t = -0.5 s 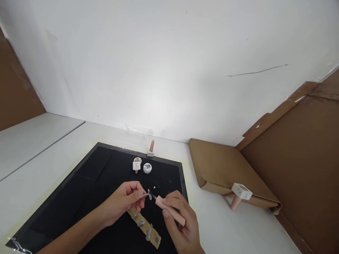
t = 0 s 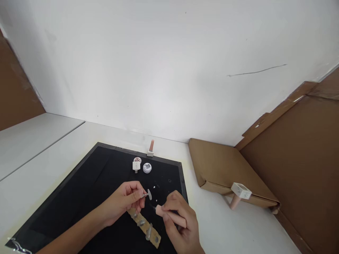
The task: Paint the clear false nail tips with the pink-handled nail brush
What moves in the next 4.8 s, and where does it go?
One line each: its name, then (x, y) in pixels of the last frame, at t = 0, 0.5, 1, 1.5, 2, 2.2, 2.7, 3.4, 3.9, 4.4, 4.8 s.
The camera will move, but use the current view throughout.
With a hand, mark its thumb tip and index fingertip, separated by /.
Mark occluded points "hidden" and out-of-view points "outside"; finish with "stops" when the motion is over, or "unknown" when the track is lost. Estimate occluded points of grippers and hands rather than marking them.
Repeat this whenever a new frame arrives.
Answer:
pink-handled nail brush: (169, 215) (173, 212) (171, 204) (169, 208) (165, 209) (167, 205) (166, 209) (166, 208) (167, 213) (171, 209) (172, 202)
clear false nail tip on a small stand: (149, 194) (148, 193) (146, 193) (144, 190) (147, 196) (146, 198) (148, 197) (149, 199) (148, 197) (147, 200) (147, 201)
left hand: (145, 188)/(143, 198) (146, 189)/(144, 197) (147, 190)/(146, 195) (145, 185)/(144, 187) (148, 191)/(146, 194) (147, 192)/(146, 196) (147, 192)/(145, 194) (147, 193)/(146, 196) stops
right hand: (166, 207)/(164, 213) (169, 205)/(165, 209) (167, 201)/(163, 200) (163, 204)/(160, 208) (160, 206)/(157, 208) (162, 201)/(160, 203) (161, 206)/(159, 210) (161, 204)/(159, 207) (162, 207)/(160, 210) (165, 203)/(162, 205) (166, 198)/(164, 199)

